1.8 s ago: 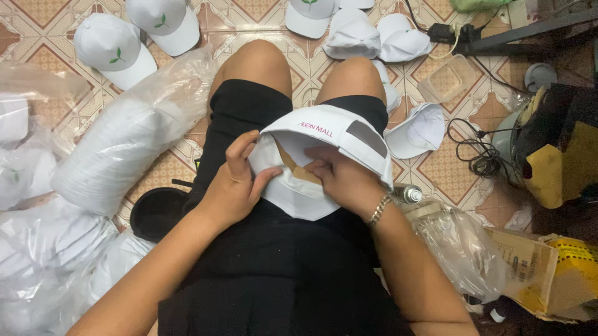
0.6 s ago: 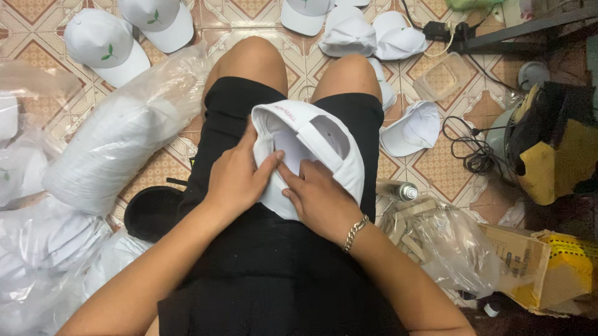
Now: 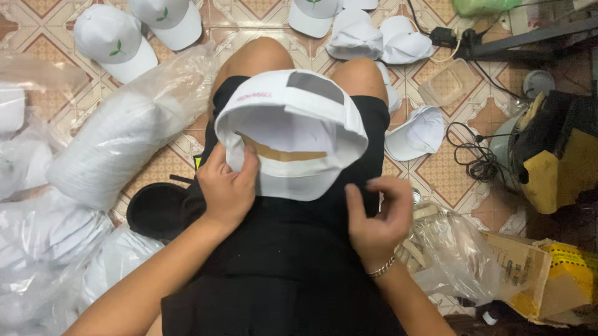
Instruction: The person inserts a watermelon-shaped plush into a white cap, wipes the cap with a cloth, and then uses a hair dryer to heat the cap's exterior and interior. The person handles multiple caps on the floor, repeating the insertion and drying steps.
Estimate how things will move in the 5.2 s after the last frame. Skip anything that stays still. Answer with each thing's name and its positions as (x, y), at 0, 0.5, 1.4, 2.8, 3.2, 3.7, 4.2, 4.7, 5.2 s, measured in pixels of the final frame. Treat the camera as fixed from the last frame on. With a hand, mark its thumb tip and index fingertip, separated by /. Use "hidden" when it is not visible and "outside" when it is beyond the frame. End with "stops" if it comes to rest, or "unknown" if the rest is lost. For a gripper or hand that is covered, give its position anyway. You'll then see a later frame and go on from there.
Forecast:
white cap with green sprout logo: (292, 135) (305, 146) (294, 153) (292, 160) (295, 156) (299, 151) (300, 154) (288, 155) (292, 184)
left hand: (253, 145)/(248, 135) (271, 163)/(267, 156) (265, 162)/(257, 172) (248, 169)/(271, 140) (270, 170)/(286, 138) (295, 165)/(300, 131) (297, 165)/(294, 133) (350, 154)/(324, 151) (229, 154)/(272, 143)
right hand: (353, 183)/(377, 175) (331, 163)/(332, 169) (330, 168)/(335, 164) (325, 173)/(313, 148) (309, 178)/(302, 156) (306, 179)/(306, 140) (301, 166)/(310, 141) (329, 163)/(346, 147) (403, 163)/(413, 119)

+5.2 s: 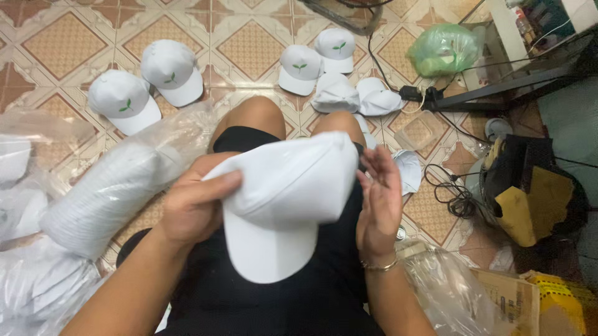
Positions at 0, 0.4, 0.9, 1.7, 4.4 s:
white cap with green sprout logo: (283, 201) (271, 240) (275, 247) (303, 182) (262, 87)
white cap with green sprout logo: (407, 171) (407, 171) (407, 171) (407, 171) (445, 129)
left hand: (232, 176)/(266, 168) (212, 179)/(237, 179) (221, 181)/(259, 190) (322, 121)/(321, 139) (267, 50)/(276, 46)
right hand: (373, 184)/(380, 150) (346, 210)/(321, 204) (363, 229)/(310, 208) (364, 151)/(351, 137) (459, 127)/(459, 131)

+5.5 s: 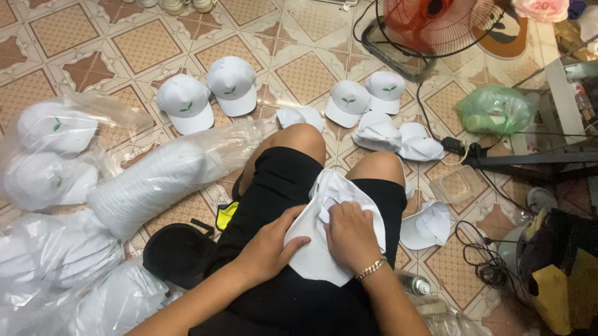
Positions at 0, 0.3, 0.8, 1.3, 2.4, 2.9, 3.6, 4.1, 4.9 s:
white cap with green sprout logo: (332, 226) (341, 227) (337, 155) (304, 105) (295, 104) (333, 159) (322, 250) (322, 261) (313, 253)
watermelon plush toy: (370, 157) (370, 157) (370, 157) (370, 157) (277, 214) (410, 247) (355, 243) (378, 257) (363, 248)
left hand: (306, 238)/(304, 205) (299, 221)/(304, 194) (288, 162)/(279, 144) (280, 112)/(271, 100) (277, 126)/(261, 109) (287, 179)/(279, 157) (288, 262)/(288, 236) (281, 268)/(286, 239) (296, 298)/(296, 276)
right hand: (325, 227)/(332, 216) (397, 196)/(408, 180) (466, 210)/(482, 204) (488, 232)/(496, 237) (274, 227)/(291, 219) (427, 247)/(406, 204) (327, 271)/(370, 219) (370, 266)/(402, 249) (369, 286)/(386, 231)

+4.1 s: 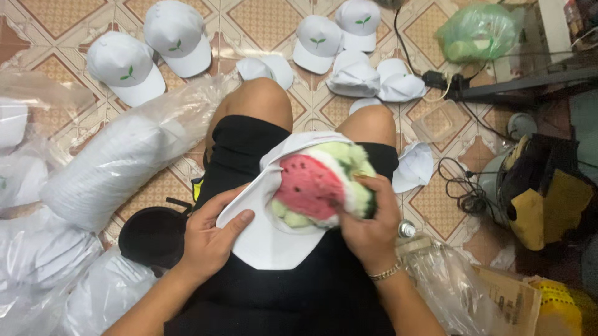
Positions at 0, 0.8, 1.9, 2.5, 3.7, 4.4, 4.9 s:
white cap with green sprout logo: (285, 203) (279, 199) (285, 198) (279, 201) (216, 76) (213, 83) (189, 62)
watermelon plush toy: (320, 185) (313, 182) (311, 176) (314, 189) (228, 70) (224, 75) (201, 49)
green patterned cloth: hidden hidden hidden hidden (304, 160) (228, 130) (269, 109)
brown patterned cloth: (259, 138) (259, 138) (259, 138) (259, 138) (259, 138) (269, 162) (298, 171)
left hand: (249, 216)/(251, 190) (270, 241)/(269, 223) (272, 241)/(273, 220) (253, 225)/(258, 196) (213, 93)/(207, 87) (211, 100)/(204, 94) (189, 82)/(181, 76)
right hand: (334, 203)/(360, 183) (338, 223)/(348, 170) (322, 203)/(349, 163) (332, 188)/(343, 149) (315, 199)/(322, 199) (263, 145)/(263, 138) (293, 105)/(284, 100)

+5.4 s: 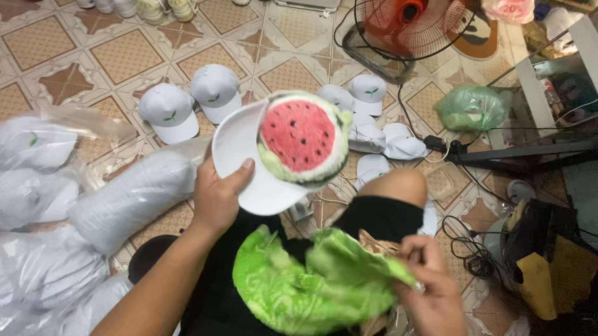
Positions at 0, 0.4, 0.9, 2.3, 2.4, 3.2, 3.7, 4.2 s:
white cap with green sprout logo: (271, 154) (296, 226) (293, 239) (301, 252) (302, 251) (289, 213) (293, 269) (287, 262)
watermelon plush toy: (302, 139) (324, 213) (341, 202) hidden hidden (330, 171) hidden hidden
green patterned cloth: (318, 280) (431, 265) (319, 235) (330, 258) (330, 256) (320, 211) (382, 248) (372, 250)
brown patterned cloth: (378, 247) outside outside outside outside (381, 297) (354, 278) (329, 257)
left hand: (248, 163)/(247, 145) (271, 230)/(278, 216) (277, 245)/(284, 225) (276, 259)/(283, 236) (277, 258)/(284, 236) (268, 236)/(271, 215) (288, 260)/(298, 246) (285, 256)/(290, 232)
right hand: (399, 277)/(399, 255) (496, 240)/(456, 203) (298, 254)/(300, 233) (305, 280)/(297, 242) (303, 273)/(294, 241) (380, 311)/(381, 298) (325, 272)/(328, 250) (308, 281)/(303, 231)

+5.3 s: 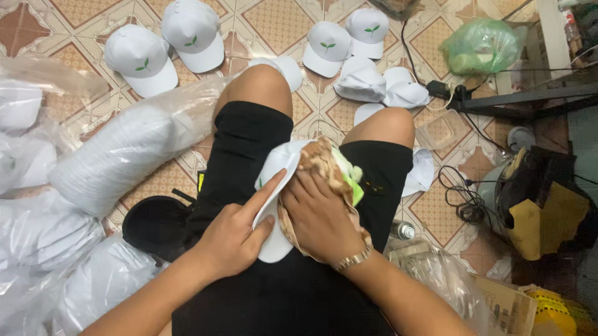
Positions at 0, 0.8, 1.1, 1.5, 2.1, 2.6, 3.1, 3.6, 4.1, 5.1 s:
white cap with green sprout logo: (288, 196) (296, 181) (289, 178) (281, 192) (283, 194) (283, 186) (290, 184) (287, 182) (305, 188) (291, 183)
green patterned cloth: (353, 189) (346, 191) (343, 192) (300, 247) (323, 199) (321, 193) (337, 193) (335, 191) (337, 195) (341, 201)
brown patterned cloth: (322, 187) (344, 161) (334, 160) (310, 190) (316, 185) (314, 180) (319, 189) (320, 178) (339, 159) (333, 157)
left hand: (268, 224)/(279, 172) (305, 249)/(308, 179) (285, 244)/(286, 170) (266, 218)/(280, 175) (271, 227)/(286, 160) (274, 213)/(279, 168) (287, 232)/(293, 174) (280, 229)/(286, 169) (302, 249)/(306, 181) (288, 243)/(291, 178)
right hand: (286, 211)/(285, 191) (297, 232)/(300, 208) (284, 206)/(285, 188) (322, 246)/(329, 206) (302, 227)/(288, 214) (300, 209)/(306, 188) (314, 223)/(312, 208) (299, 211)/(298, 193) (299, 226)/(297, 206) (287, 219)/(282, 196)

